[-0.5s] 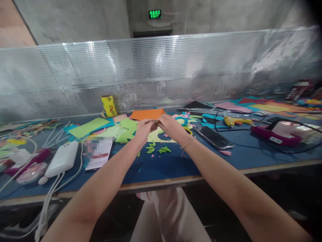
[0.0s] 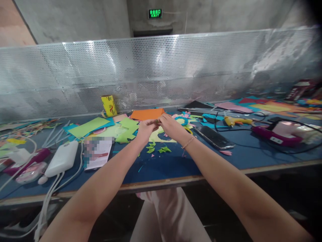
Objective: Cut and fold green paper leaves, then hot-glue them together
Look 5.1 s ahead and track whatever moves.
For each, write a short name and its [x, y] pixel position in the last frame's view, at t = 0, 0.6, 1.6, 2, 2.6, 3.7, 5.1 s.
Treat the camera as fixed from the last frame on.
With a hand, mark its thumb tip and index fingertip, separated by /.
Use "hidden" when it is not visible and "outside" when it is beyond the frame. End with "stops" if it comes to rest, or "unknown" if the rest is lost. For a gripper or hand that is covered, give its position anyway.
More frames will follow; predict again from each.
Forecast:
folded green paper leaf: hidden hidden [160, 123] [160, 121] [158, 121] [160, 141] [162, 139]
left hand: [159, 125]/[160, 122] [159, 127]/[161, 122] [162, 126]/[162, 123] [160, 119]/[159, 120] [159, 119]/[157, 120] [154, 143]/[157, 142] [156, 140]/[160, 139]
right hand: [160, 123]/[159, 126] [161, 123]/[161, 125] [162, 123]/[161, 123] [159, 124]/[158, 121] [157, 120]/[158, 123] [165, 149]/[167, 147] [166, 137]/[168, 138]

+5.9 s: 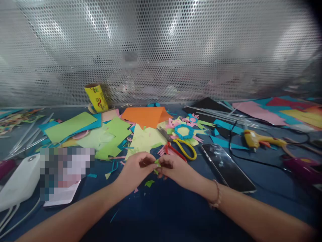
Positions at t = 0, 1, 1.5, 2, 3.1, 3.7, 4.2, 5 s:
yellow hot glue gun: [260, 140] [256, 139] [288, 105] [306, 106] [191, 147] [175, 162] [178, 171] [177, 174]
folded green paper leaf: [157, 164] [161, 181] [162, 182] [164, 196] [151, 207] [150, 197] stops
left hand: [157, 166]/[156, 164] [159, 178]/[163, 179] [159, 178]/[163, 179] [160, 192]/[165, 192] [145, 203]/[150, 203] [142, 198]/[151, 195] [147, 224]/[153, 197] [145, 220]/[152, 199]
right hand: [156, 170]/[156, 169] [274, 145]/[264, 144] [296, 103]/[296, 113] [311, 121]/[304, 124] [198, 177]/[190, 153] [176, 179]/[180, 169] [183, 177]/[179, 168] [186, 176]/[190, 183]

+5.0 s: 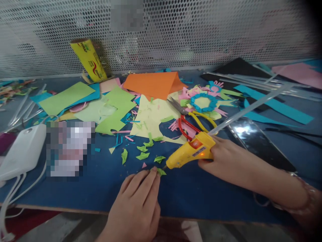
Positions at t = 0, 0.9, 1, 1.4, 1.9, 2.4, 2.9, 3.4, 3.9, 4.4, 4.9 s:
left hand: [156, 195]/[163, 175] [155, 194]/[163, 174] [155, 194]/[163, 175] [156, 194]/[163, 175] [155, 194]/[163, 176] [155, 193]/[164, 175] [155, 194]/[163, 175] [156, 194]/[163, 175] [155, 193]/[162, 175] [159, 192]/[163, 171] [160, 190]/[159, 166]
right hand: [204, 153]/[209, 160] [208, 152]/[211, 163] [209, 153]/[211, 163] [202, 153]/[200, 154] [206, 151]/[209, 161] [195, 151]/[193, 147] [198, 151]/[198, 156] [199, 152]/[200, 157] [197, 150]/[197, 154] [194, 147]/[191, 152] [192, 149]/[186, 145]

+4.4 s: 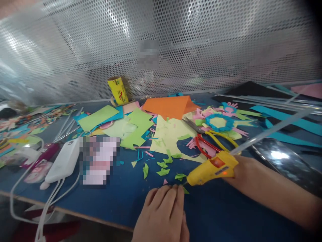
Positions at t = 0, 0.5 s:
yellow hot glue gun: [214, 169] [219, 173]
left hand: [184, 212]/[187, 190] [185, 211]/[181, 184]
right hand: [217, 168]/[214, 174] [215, 169]/[208, 164]

